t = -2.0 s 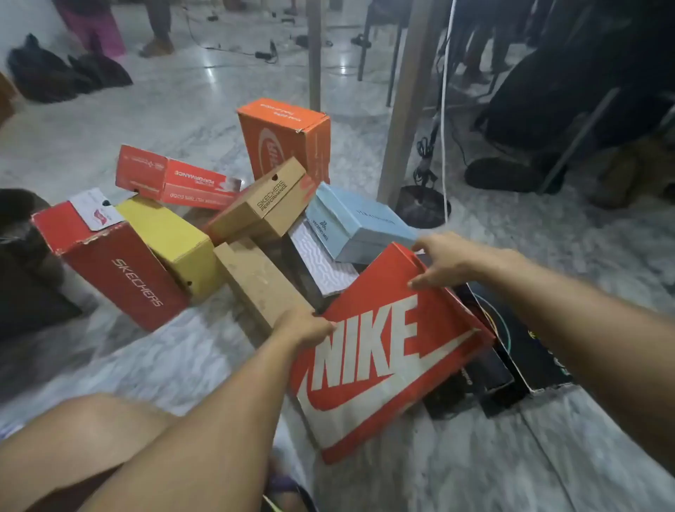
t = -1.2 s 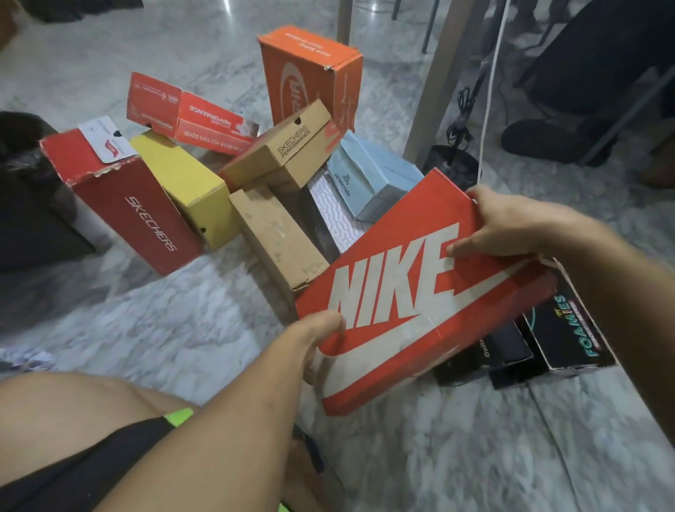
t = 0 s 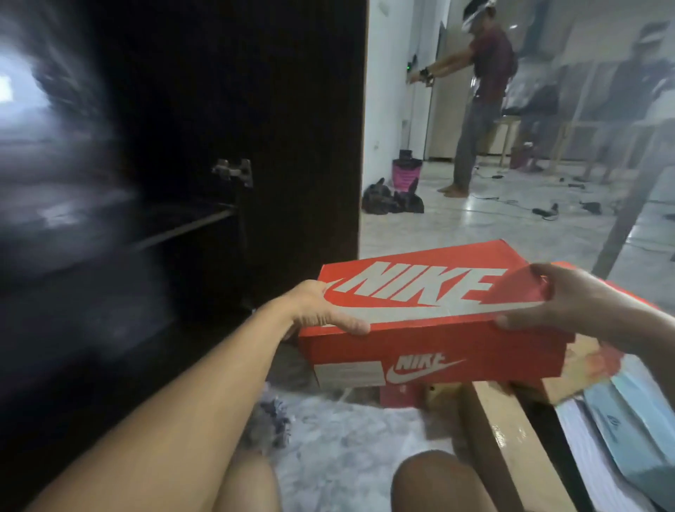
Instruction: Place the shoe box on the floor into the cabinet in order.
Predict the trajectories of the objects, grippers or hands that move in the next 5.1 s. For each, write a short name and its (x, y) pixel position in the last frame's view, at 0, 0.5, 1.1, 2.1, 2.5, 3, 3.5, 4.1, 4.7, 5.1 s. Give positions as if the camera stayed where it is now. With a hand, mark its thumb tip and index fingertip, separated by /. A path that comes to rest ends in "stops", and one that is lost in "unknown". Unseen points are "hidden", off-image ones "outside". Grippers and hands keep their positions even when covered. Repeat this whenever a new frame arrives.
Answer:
red Nike shoe box: (432, 314) (275, 328) (203, 360) (164, 336) stops
left hand: (366, 334)/(357, 309) (232, 365)/(218, 334) (187, 389)/(153, 374) (132, 371)/(124, 356) (127, 370)/(126, 348) (211, 347)/(199, 338) (397, 355)/(375, 348) outside outside outside
right hand: (489, 324)/(506, 284) (321, 324)/(331, 302) (249, 351)/(246, 329) (218, 329)/(205, 311) (212, 331)/(202, 308) (261, 328)/(259, 317) (438, 359)/(441, 344) outside outside outside

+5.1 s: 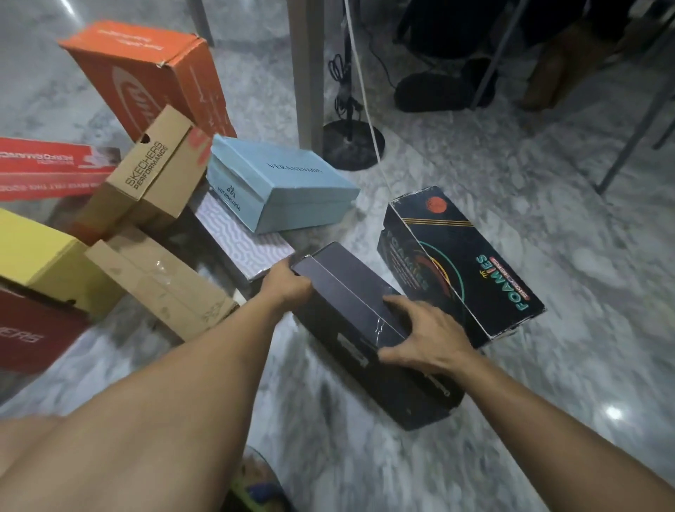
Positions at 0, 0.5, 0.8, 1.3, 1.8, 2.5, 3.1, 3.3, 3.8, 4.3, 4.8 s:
dark Onitsuka Tiger shoe box: (369, 329) (352, 348) (350, 350) (346, 331) (113, 263) outside hidden hidden hidden hidden hidden
left hand: (307, 286)/(312, 262) (297, 318)/(288, 312) (294, 352)/(281, 341) (273, 337)/(256, 307) outside unknown
right hand: (378, 355)/(385, 297) (400, 332)/(408, 307) (399, 367)/(428, 335) (375, 360)/(424, 299) (179, 212)/(302, 148) outside unknown

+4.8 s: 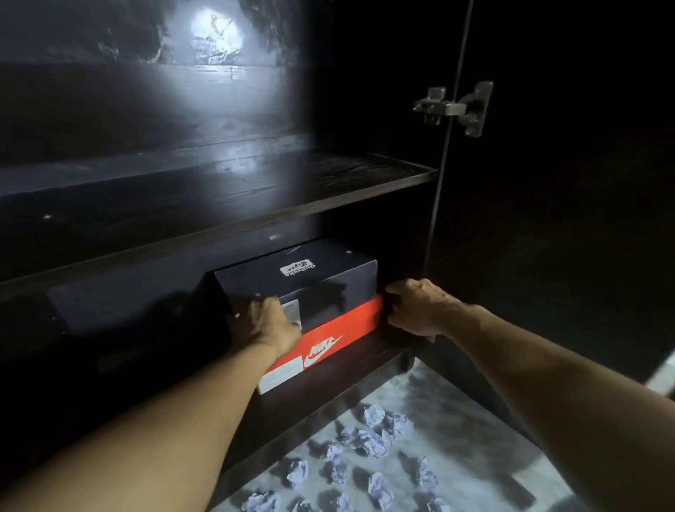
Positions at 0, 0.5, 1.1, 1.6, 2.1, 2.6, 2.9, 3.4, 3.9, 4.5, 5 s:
left hand: (302, 332)/(285, 319) outside unknown
right hand: (392, 316)/(386, 305) outside unknown

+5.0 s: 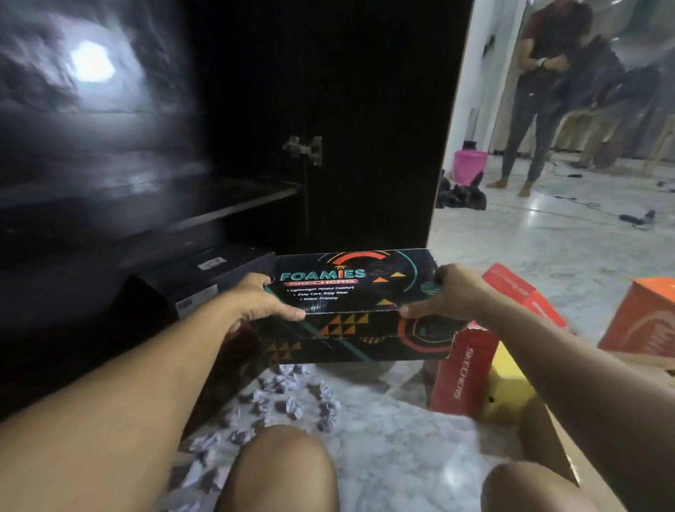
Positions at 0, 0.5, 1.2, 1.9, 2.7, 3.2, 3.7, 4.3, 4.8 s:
black Skechers Foamies shoe box: (353, 304) (251, 275) (210, 255) (213, 250) (213, 260) stops
left hand: (306, 318)/(291, 293) (214, 299)/(194, 278) (173, 262)/(147, 249) (165, 263)/(143, 249) (205, 285)/(173, 270) (429, 309)/(424, 305) (645, 426)/(610, 400) outside outside
right hand: (398, 311)/(425, 293) (289, 280)/(304, 261) (250, 244)/(265, 227) (243, 246)/(245, 236) (275, 257)/(275, 233) (466, 300)/(469, 289) outside outside outside

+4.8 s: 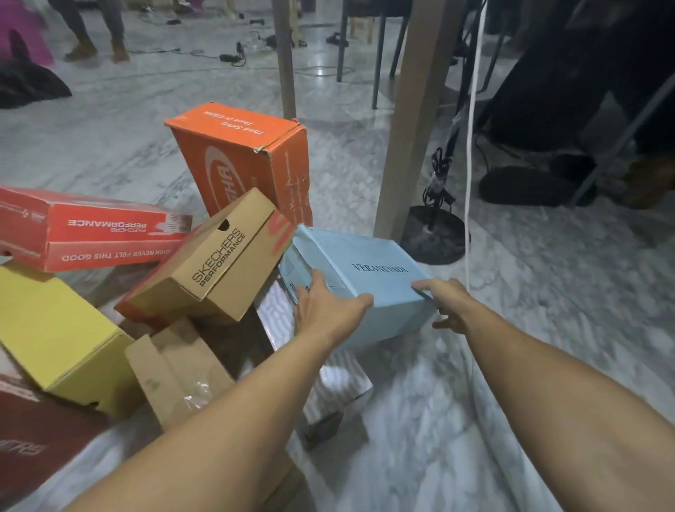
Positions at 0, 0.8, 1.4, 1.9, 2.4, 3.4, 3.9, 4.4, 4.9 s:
light blue Veranevada shoe box: (359, 285) (342, 249) hidden hidden hidden hidden hidden hidden hidden
left hand: (374, 295)/(336, 278) (269, 283)/(236, 201) unknown
right hand: (413, 285)/(433, 287) (438, 252)/(437, 235) unknown

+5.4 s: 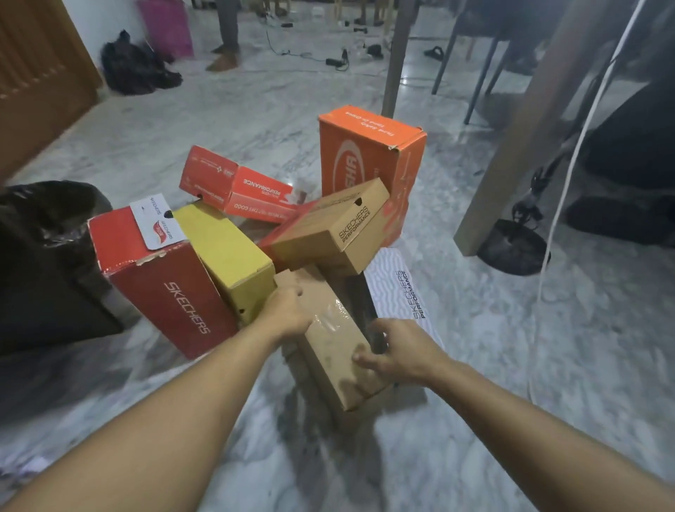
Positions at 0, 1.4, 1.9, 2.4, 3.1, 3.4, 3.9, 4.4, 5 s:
plain brown cardboard shoe box: (332, 343) (297, 425) (173, 325) hidden hidden hidden hidden hidden hidden
left hand: (304, 312)/(301, 289) (220, 442)/(216, 426) outside unknown
right hand: (351, 360)/(370, 344) (359, 426)/(371, 400) (210, 419)/(256, 256) unknown

